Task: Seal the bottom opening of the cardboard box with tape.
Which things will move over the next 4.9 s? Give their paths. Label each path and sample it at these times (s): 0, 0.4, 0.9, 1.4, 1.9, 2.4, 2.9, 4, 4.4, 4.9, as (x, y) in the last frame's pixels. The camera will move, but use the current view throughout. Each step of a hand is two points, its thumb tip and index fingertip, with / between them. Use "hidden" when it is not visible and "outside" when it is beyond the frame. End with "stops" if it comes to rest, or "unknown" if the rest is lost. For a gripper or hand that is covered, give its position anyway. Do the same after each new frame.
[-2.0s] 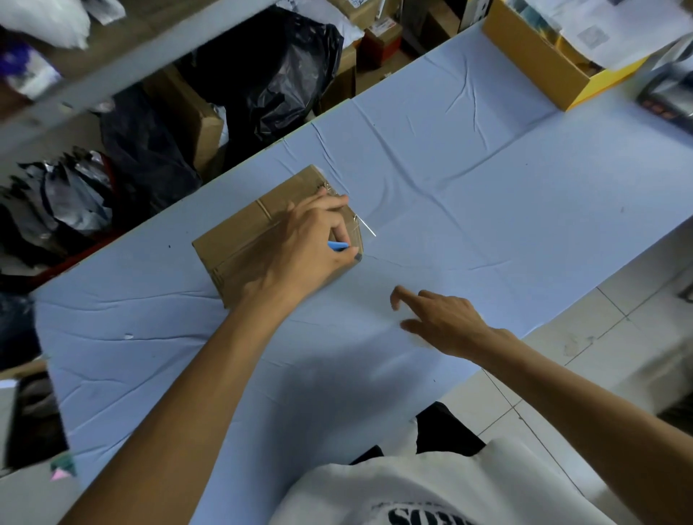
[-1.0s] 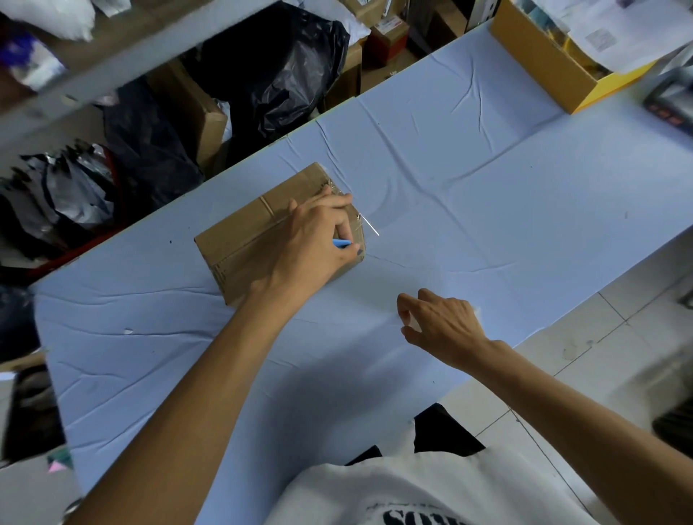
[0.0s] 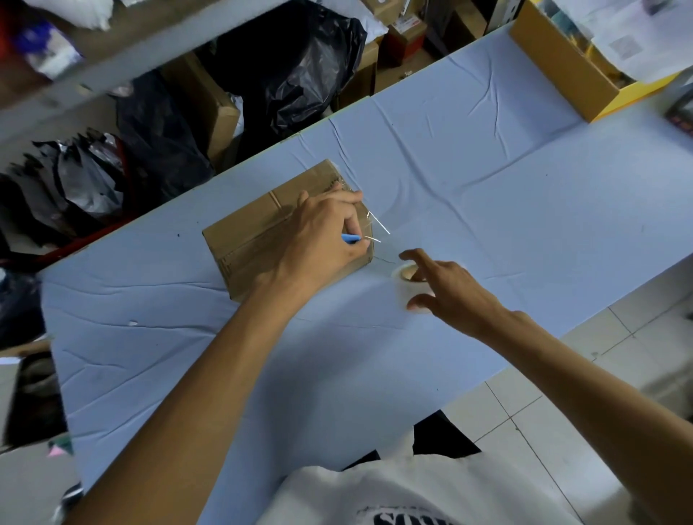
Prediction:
brown cardboard box: (279, 232) (283, 240) (293, 245) (293, 245) (288, 244) (286, 241) (284, 242) (295, 250) (252, 247) (258, 260)
roll of clear tape: (418, 287) (432, 273) stops
small blue knife: (354, 237) (353, 248) (381, 335) (370, 328) (351, 323) stops
left hand: (364, 242)/(351, 245) (371, 252)/(356, 250) (394, 342)/(388, 340) (376, 320)/(363, 314) (378, 237)/(364, 200) (371, 232)/(363, 199) (371, 234)/(362, 201) (340, 207)/(333, 168) (278, 175)/(236, 150) (297, 228)/(301, 207)
right hand: (409, 300)/(402, 254) (438, 303)/(413, 260) (431, 278)/(415, 236) (404, 236)/(388, 225) (386, 245)/(390, 230) (397, 245)/(409, 237) (378, 249)/(372, 232) (339, 221)/(357, 214) (270, 285)/(278, 258) (316, 238)/(298, 214)

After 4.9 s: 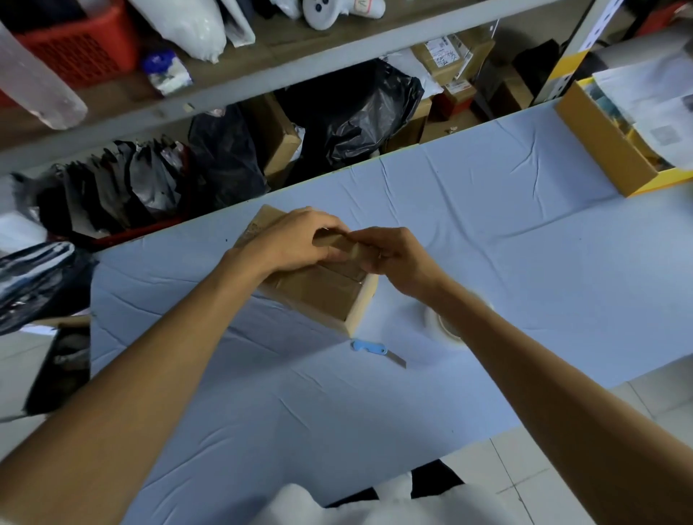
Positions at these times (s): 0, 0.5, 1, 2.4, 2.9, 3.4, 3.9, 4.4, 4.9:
brown cardboard box: (313, 273) (314, 269) (346, 270) (350, 260) stops
roll of clear tape: (455, 322) (455, 322) (455, 322) (475, 219) (478, 217) (471, 215) (470, 244) (469, 245) (470, 261)
left hand: (349, 250)/(354, 232) (349, 229)/(351, 213) (387, 240)/(396, 213) (436, 208)/(443, 178) (448, 206)/(456, 184) (446, 188)/(443, 189) (441, 191)/(431, 193) (436, 187)/(430, 184) (418, 179)/(415, 180)
right hand: (363, 262)/(350, 238) (365, 292)/(368, 264) (389, 298)/(396, 270) (473, 252)/(473, 247) (472, 245)/(484, 244) (471, 243)/(480, 244) (460, 227)/(483, 246) (458, 231)/(472, 243) (462, 243)/(471, 265)

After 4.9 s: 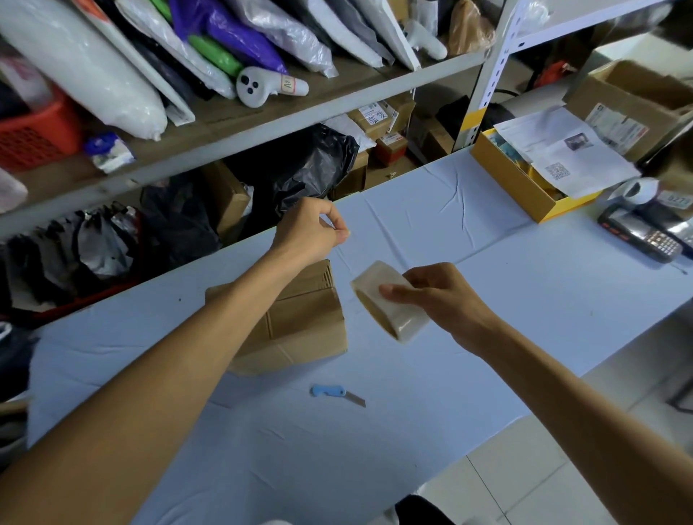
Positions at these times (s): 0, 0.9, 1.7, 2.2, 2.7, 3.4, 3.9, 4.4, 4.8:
roll of clear tape: (391, 301) (410, 366) (383, 390) (372, 390) (368, 387) (370, 381) (375, 376) (377, 366) (381, 366)
left hand: (344, 232)/(341, 233) (336, 231)/(334, 228) (327, 240)/(329, 235) (327, 248)/(331, 241) (326, 254)/(329, 247) (329, 255)/(326, 244) (332, 263)/(336, 259) (326, 258)/(332, 249) (346, 292)/(338, 269)
right hand: (381, 286)/(395, 304) (376, 306)/(408, 328) (361, 328)/(384, 350) (356, 334)/(383, 355) (347, 329)/(373, 348) (347, 328)/(373, 344) (347, 326)/(374, 341) (350, 323)/(370, 347) (356, 323)/(375, 346)

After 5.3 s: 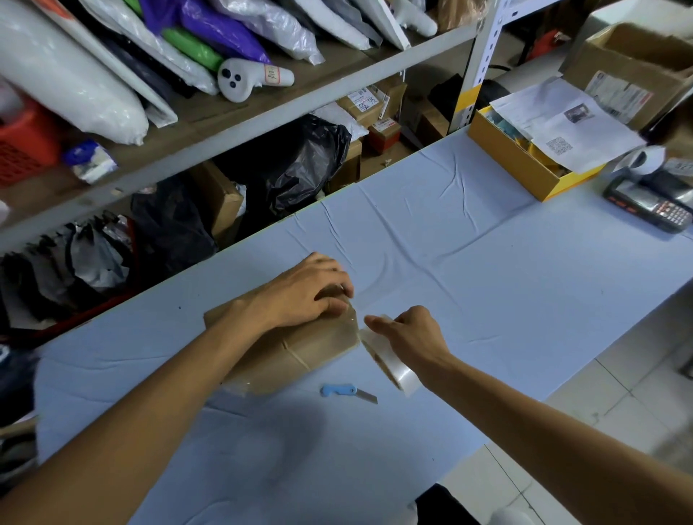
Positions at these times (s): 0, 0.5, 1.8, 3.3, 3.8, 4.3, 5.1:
brown cardboard box: (285, 334) (284, 308) (287, 307) (281, 305) stops
roll of clear tape: (391, 358) (380, 329) (421, 358) (425, 371) stops
small blue knife: (346, 390) (346, 390) (346, 390) (331, 354) (348, 298) (344, 292) (343, 298)
left hand: (350, 303)/(354, 291) (332, 297)/(348, 266) (345, 264)/(350, 270) (343, 348)/(336, 354) (366, 294)/(351, 302) (357, 286)/(349, 289) (351, 291)/(339, 299)
right hand: (373, 315)/(390, 334) (364, 300)/(378, 319) (395, 330)/(393, 322) (389, 333)/(392, 331) stops

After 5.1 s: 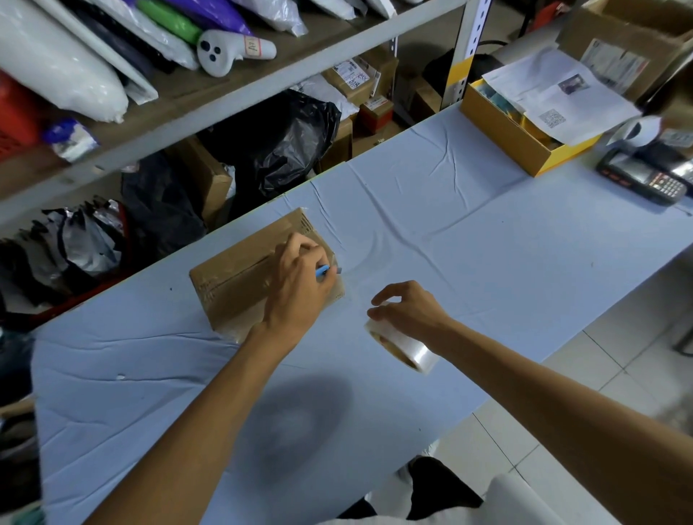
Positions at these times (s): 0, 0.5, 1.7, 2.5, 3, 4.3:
brown cardboard box: (264, 274) (272, 265) (268, 258) (271, 256) (263, 274) (260, 273)
roll of clear tape: (403, 343) (413, 353) (431, 319) (421, 320) (418, 315) (421, 344)
small blue knife: (325, 271) (341, 271) (329, 261) (329, 271) (331, 267) (319, 273)
left hand: (334, 264)/(322, 272) (340, 268)/(338, 275) (332, 261)/(329, 268) (344, 271)/(337, 276) (340, 265)/(333, 272) (331, 276)/(323, 278)
right hand: (371, 306)/(372, 301) (382, 316)/(381, 315) (391, 298)/(387, 296) (387, 279)/(387, 289) (386, 275)/(384, 280) (395, 306)/(400, 311)

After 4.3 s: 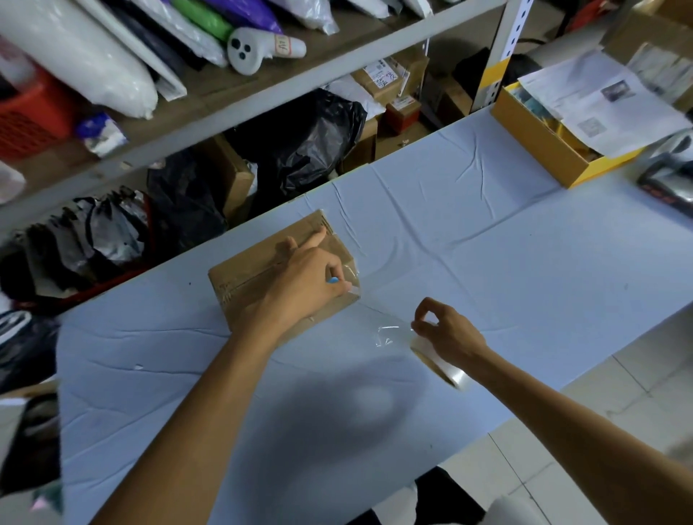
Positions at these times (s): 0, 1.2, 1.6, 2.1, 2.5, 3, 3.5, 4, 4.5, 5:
brown cardboard box: (278, 276) (286, 277) (286, 277) (280, 275) (280, 272) (281, 272) (281, 275) (292, 281) (289, 264) (277, 245)
roll of clear tape: (440, 362) (410, 338) (399, 344) (406, 351) stops
small blue knife: (339, 283) (328, 363) (319, 373) stops
left hand: (350, 286)/(342, 287) (326, 358)/(320, 360) (363, 333)/(353, 327) (354, 265)/(343, 233) (355, 266)/(340, 238) (355, 265)/(343, 235) (353, 270)/(340, 234) (282, 244)/(260, 218) (254, 282)/(212, 271) (231, 289)/(217, 279)
right hand: (414, 318)/(418, 324) (386, 365)/(385, 321) (371, 358)/(379, 319) (361, 267)/(363, 268) (357, 266)/(362, 258) (351, 261)/(364, 259) (348, 260)/(343, 271) (351, 261)/(354, 252) (319, 213)/(332, 223) (328, 238)/(335, 226)

